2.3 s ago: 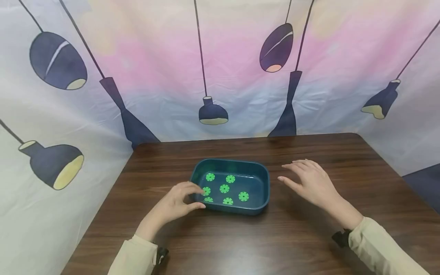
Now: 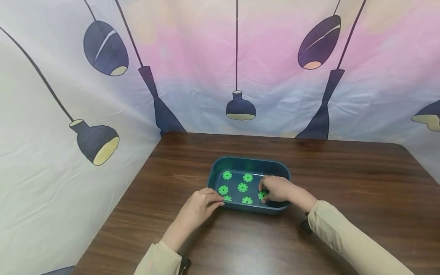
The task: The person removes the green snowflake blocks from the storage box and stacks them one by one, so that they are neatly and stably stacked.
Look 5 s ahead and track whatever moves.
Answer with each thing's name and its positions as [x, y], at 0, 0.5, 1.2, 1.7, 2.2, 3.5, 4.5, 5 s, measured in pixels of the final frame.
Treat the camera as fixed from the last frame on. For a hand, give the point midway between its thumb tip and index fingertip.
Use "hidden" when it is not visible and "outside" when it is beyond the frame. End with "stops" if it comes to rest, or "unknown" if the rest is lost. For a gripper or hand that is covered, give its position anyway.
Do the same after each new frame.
green snowflake block: [263, 196] [263, 195] [267, 183] [290, 184] [318, 188] [315, 196] stops
right hand: [256, 199] [255, 197] [258, 186] [283, 188] [311, 193] [308, 198] [299, 182] [273, 177]

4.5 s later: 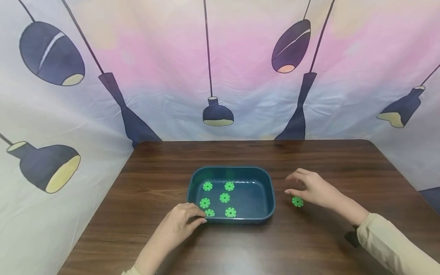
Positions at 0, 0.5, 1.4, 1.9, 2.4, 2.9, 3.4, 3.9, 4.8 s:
green snowflake block: [230, 212] [230, 212] [230, 212] [230, 211] [231, 211] [231, 211] [231, 210] [233, 206] [273, 185]
right hand: [281, 188] [255, 185] [226, 213] [224, 214] [226, 214] [225, 214] [224, 212] [225, 211] [266, 187]

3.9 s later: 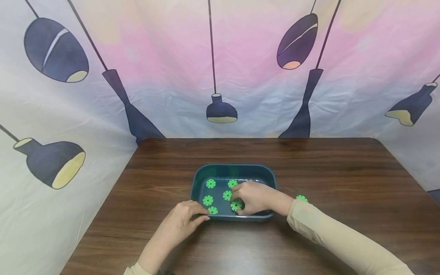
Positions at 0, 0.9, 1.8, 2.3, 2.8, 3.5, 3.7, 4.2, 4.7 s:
green snowflake block: [236, 205] [277, 183] [302, 198] [301, 199] [301, 199] [300, 202] [300, 202] [300, 202] hidden
right hand: [228, 209] [270, 186] [297, 199] [296, 202] [295, 203] [287, 193] [279, 187] [245, 184] [226, 196]

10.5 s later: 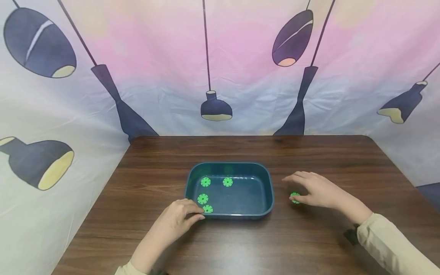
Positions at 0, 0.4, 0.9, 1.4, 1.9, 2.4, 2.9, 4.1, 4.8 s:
green snowflake block: [203, 199] [203, 199] [203, 199] [203, 199] [202, 200] [201, 200] [200, 200] [201, 193] [246, 177]
right hand: [282, 190] [258, 180] [210, 175] [191, 197] [195, 204] [195, 204] [193, 203] [195, 196] [241, 181]

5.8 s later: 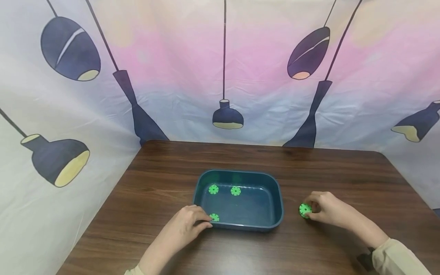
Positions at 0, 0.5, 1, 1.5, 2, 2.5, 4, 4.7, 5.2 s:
green snowflake block: [214, 189] [214, 189] [214, 189] [214, 189] [214, 189] [214, 189] [213, 194] [211, 194] [221, 179]
right hand: [299, 212] [299, 214] [299, 210] [290, 197] [254, 186] [212, 182] [205, 196] [203, 195] [213, 183]

